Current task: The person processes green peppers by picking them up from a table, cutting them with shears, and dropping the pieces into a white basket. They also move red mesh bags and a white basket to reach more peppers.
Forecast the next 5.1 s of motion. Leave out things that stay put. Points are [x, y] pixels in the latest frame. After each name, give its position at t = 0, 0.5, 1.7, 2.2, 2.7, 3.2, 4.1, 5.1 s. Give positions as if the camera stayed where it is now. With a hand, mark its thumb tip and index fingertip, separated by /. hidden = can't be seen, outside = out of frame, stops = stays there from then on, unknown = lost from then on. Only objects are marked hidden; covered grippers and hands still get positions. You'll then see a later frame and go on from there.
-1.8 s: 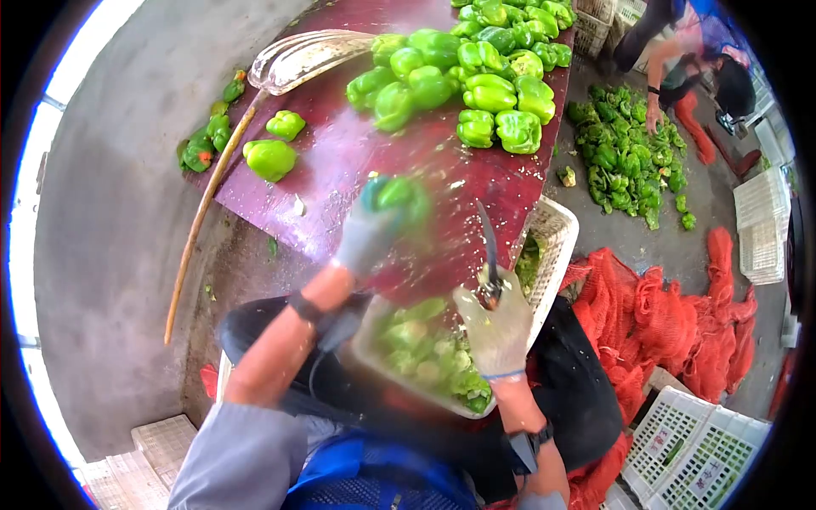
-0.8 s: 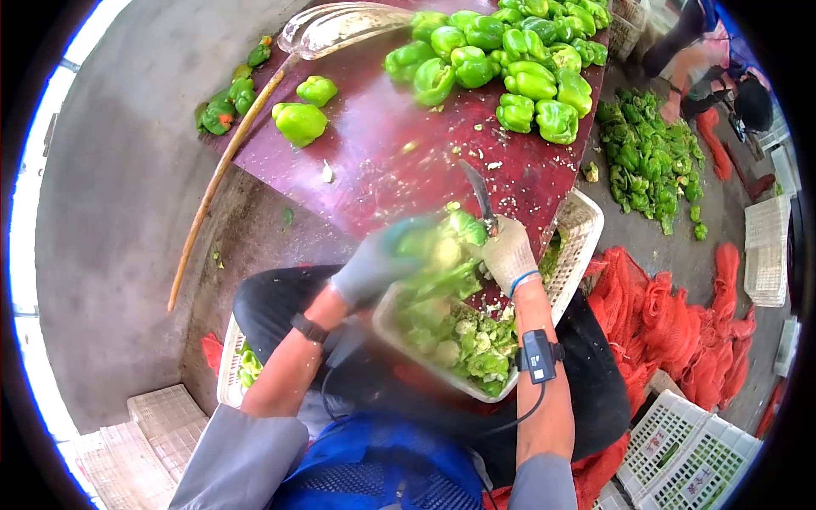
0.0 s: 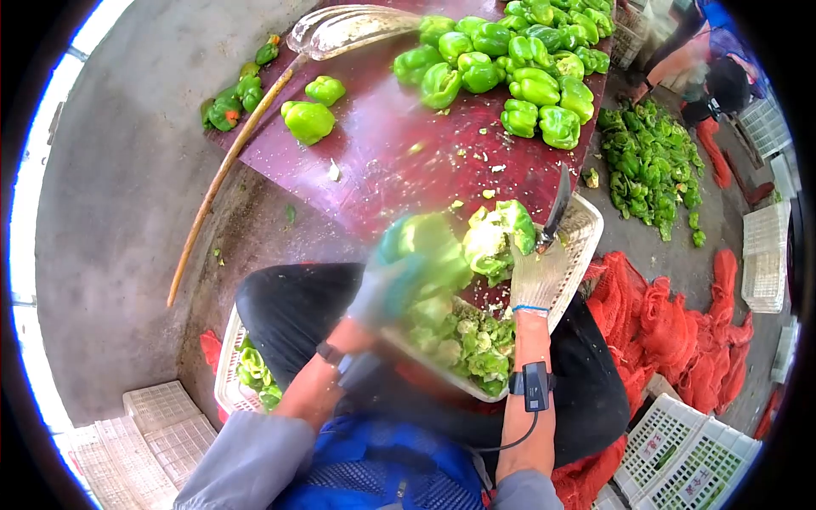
curved knife: [557, 210] [590, 233] hidden hidden [503, 293] [506, 287] [512, 275] [578, 125]
green bell pepper: [431, 249] [433, 266] [443, 300] [421, 302] [437, 312] [436, 278] [378, 193] hidden
left hand: [422, 251]/[418, 214] [417, 265]/[422, 241] [426, 304]/[424, 275] [411, 285]/[414, 267] [421, 309]/[442, 282] [416, 261]/[428, 249] [368, 192]/[371, 171] [251, 364]/[243, 354]
right hand: [513, 231]/[527, 225] [539, 241]/[551, 237] [443, 335]/[447, 322] [482, 341]/[489, 334] [473, 322]/[479, 322] [477, 312]/[486, 303] [505, 298]/[512, 294] [555, 134]/[572, 146]

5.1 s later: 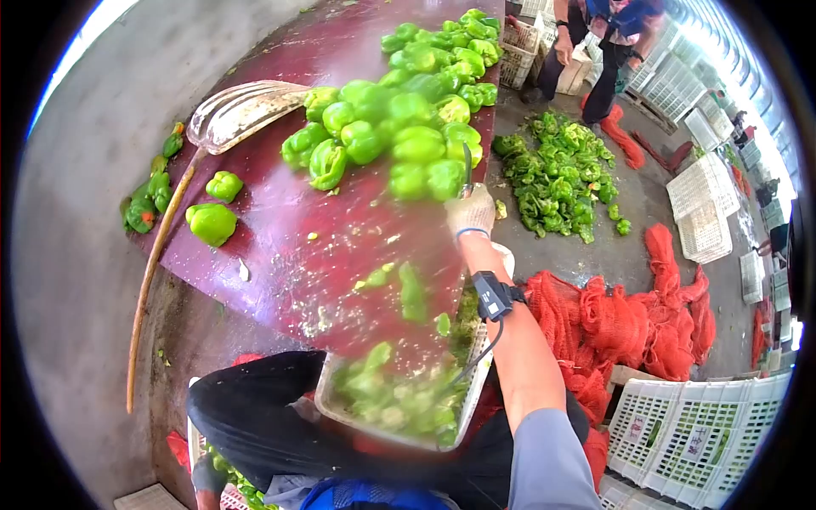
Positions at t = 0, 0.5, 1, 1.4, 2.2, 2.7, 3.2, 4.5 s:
curved knife: [467, 172] [434, 225] [362, 359] [360, 354] [356, 345] hidden hidden [344, 299]
green bell pepper: [446, 178] [394, 238] [328, 339] [282, 308] [325, 315] [333, 308] [336, 298] [337, 303]
left hand: [220, 461]/[209, 453] [184, 353]/[183, 335] [292, 333]/[331, 319] [262, 307]/[280, 288] [321, 325]/[299, 292] [312, 306]/[301, 286] [310, 289]/[294, 270] [347, 312]/[314, 285]
right hand: [444, 189]/[464, 194] [402, 259]/[415, 250] [360, 367]/[360, 345] [359, 353]/[363, 338] [355, 347]/[356, 336] [353, 340]/[355, 333] [350, 330]/[356, 323] [364, 329]/[366, 327]

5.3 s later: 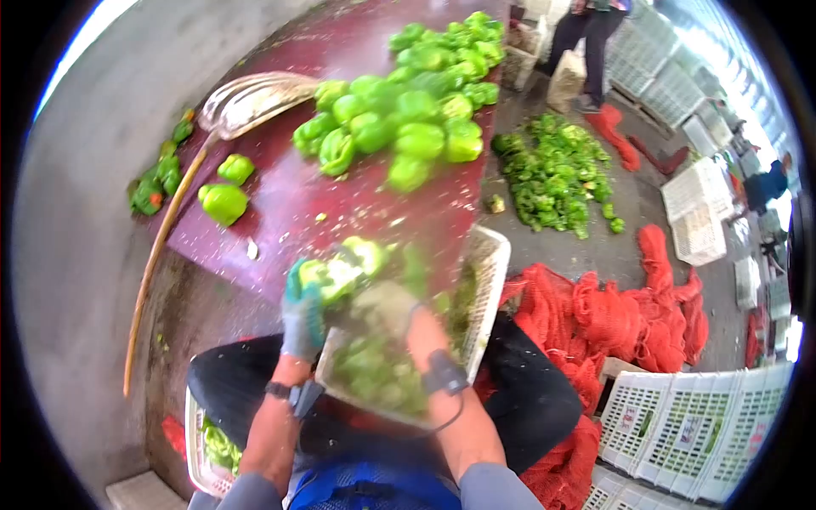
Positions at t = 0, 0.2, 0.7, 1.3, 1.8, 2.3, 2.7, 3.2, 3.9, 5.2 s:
curved knife: [351, 270] [347, 274] [353, 297] [389, 274] [364, 325] [420, 340] [417, 343] [433, 351] [408, 331] [420, 260]
green bell pepper: [337, 270] [339, 274] [347, 284] [351, 296] [345, 337] [376, 355] [391, 368] [405, 377] [388, 369] [272, 315]
left hand: [317, 279]/[309, 257] [326, 294]/[312, 265] [337, 317]/[332, 283] [322, 317]/[320, 284] [335, 336]/[334, 307] [358, 359]/[372, 336] [383, 365]/[398, 346] [409, 384]/[397, 356] [393, 372]/[393, 353] [262, 303]/[273, 290]
right hand: [354, 297]/[354, 299] [351, 298]/[351, 305] [351, 293]/[354, 301] [376, 295]/[385, 299] [357, 334]/[383, 330] [401, 363]/[411, 348] [415, 366]/[425, 359] [430, 378]/[431, 375] [400, 377]/[398, 372] [386, 297]/[395, 290]

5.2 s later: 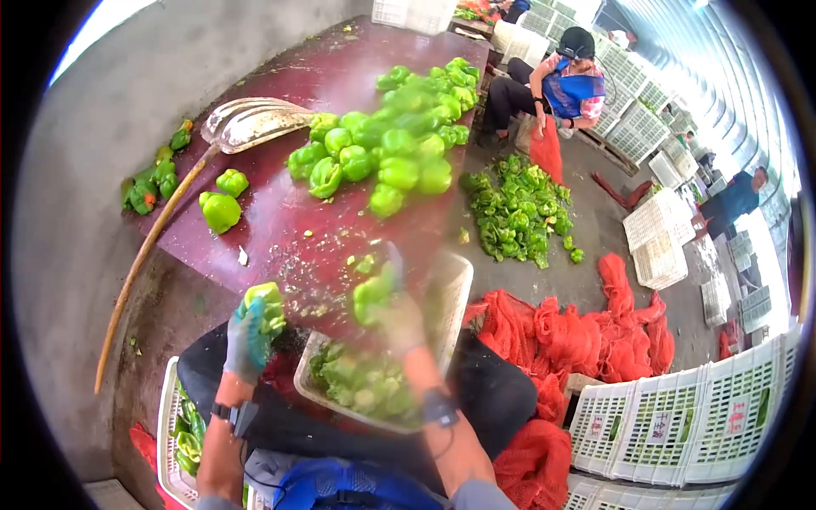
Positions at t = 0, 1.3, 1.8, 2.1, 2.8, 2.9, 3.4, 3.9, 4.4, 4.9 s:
curved knife: [396, 270] hidden hidden [421, 329] [421, 336] [423, 317] [384, 183] [377, 223] [369, 272] [358, 296]
green bell pepper: [265, 309] [353, 385] [350, 377] [342, 374] [271, 266] [287, 270] [190, 279] hidden hidden hidden
small green bell pepper: [386, 200] [386, 200] [386, 200] [386, 200] [386, 200] [386, 200] [380, 196] [371, 216] [341, 282] [330, 306]
left hand: [258, 296]/[268, 287] [357, 398]/[352, 357] [362, 384]/[349, 355] [349, 377]/[348, 357] [282, 271]/[264, 242] [291, 269]/[277, 242] [197, 286]/[188, 261] [165, 376]/[154, 359] [319, 273]/[328, 277] [334, 293]/[343, 290]
right hand: [366, 301]/[373, 296] [357, 395]/[348, 378] [365, 358]/[365, 357] [382, 348]/[394, 346] [402, 358]/[410, 352] [406, 340]/[413, 334] [372, 201]/[392, 189] [369, 220]/[383, 216] [364, 291]/[369, 271] [350, 312]/[365, 295]

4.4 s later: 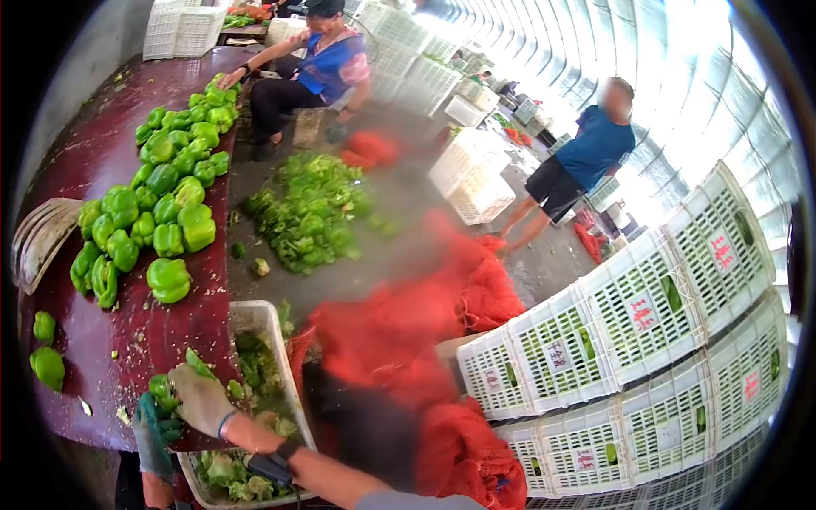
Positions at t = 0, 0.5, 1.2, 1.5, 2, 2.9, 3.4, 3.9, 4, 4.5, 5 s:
curved knife: [175, 374] [177, 408] [179, 405] [202, 414] [205, 441] [185, 414] [193, 413] [202, 411] [212, 405] [248, 390] [249, 418]
small green bell pepper: [163, 391] [168, 426] [174, 445] [181, 439] [183, 438] [170, 439] [173, 433] [191, 422] [199, 425] [231, 431] [226, 458]
left hand: [141, 394]/[152, 392] [161, 412]/[167, 404] [180, 448]/[165, 429] [189, 449]/[159, 430] [187, 449]/[155, 430] [165, 450]/[162, 433] [164, 458]/[162, 437] [202, 460]/[192, 435] [212, 461]/[199, 436] [198, 471]/[182, 448] [216, 476]/[216, 452]
right hand: [183, 395]/[174, 373] [181, 428]/[182, 403] [193, 439]/[198, 434] [205, 438]/[207, 420] [208, 459]/[214, 450] [203, 449]/[202, 449] [180, 449]/[196, 443] [200, 443]/[211, 440] [209, 438]/[216, 440] [244, 425]/[247, 427] [244, 484]/[240, 473]

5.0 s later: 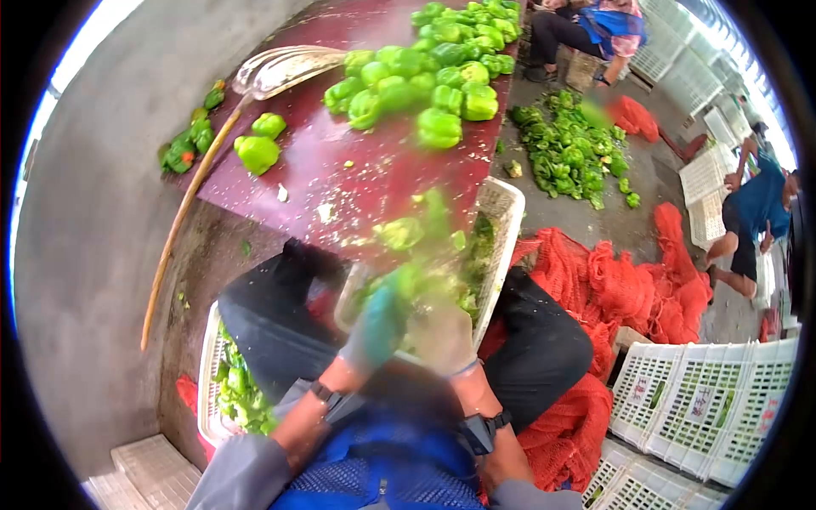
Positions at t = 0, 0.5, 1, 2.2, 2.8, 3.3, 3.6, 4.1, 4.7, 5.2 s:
curved knife: [465, 262] [449, 286] [461, 266] [461, 298] [457, 287] [429, 238] [413, 210] [453, 237] [436, 267] [478, 260]
small green bell pepper: [414, 283] [412, 303] [417, 302] [419, 314] [395, 286] [347, 256] [308, 267] [417, 280] [404, 325] [404, 335]
left hand: [387, 294]/[404, 276] [416, 327]/[414, 284] [411, 306]/[418, 290] [415, 318]/[423, 301] [389, 294]/[388, 268] [334, 264]/[332, 246] [292, 271]/[289, 249] [198, 355]/[190, 336] [379, 329]/[387, 310] [394, 331]/[403, 318]
right hand: [413, 312]/[418, 301] [440, 306]/[450, 291] [442, 296]/[453, 304] [464, 306]/[466, 290] [448, 289]/[456, 284] [383, 231]/[397, 231] [397, 243]/[400, 243] [428, 285]/[420, 268] [411, 310]/[410, 296] [449, 284]/[461, 285]

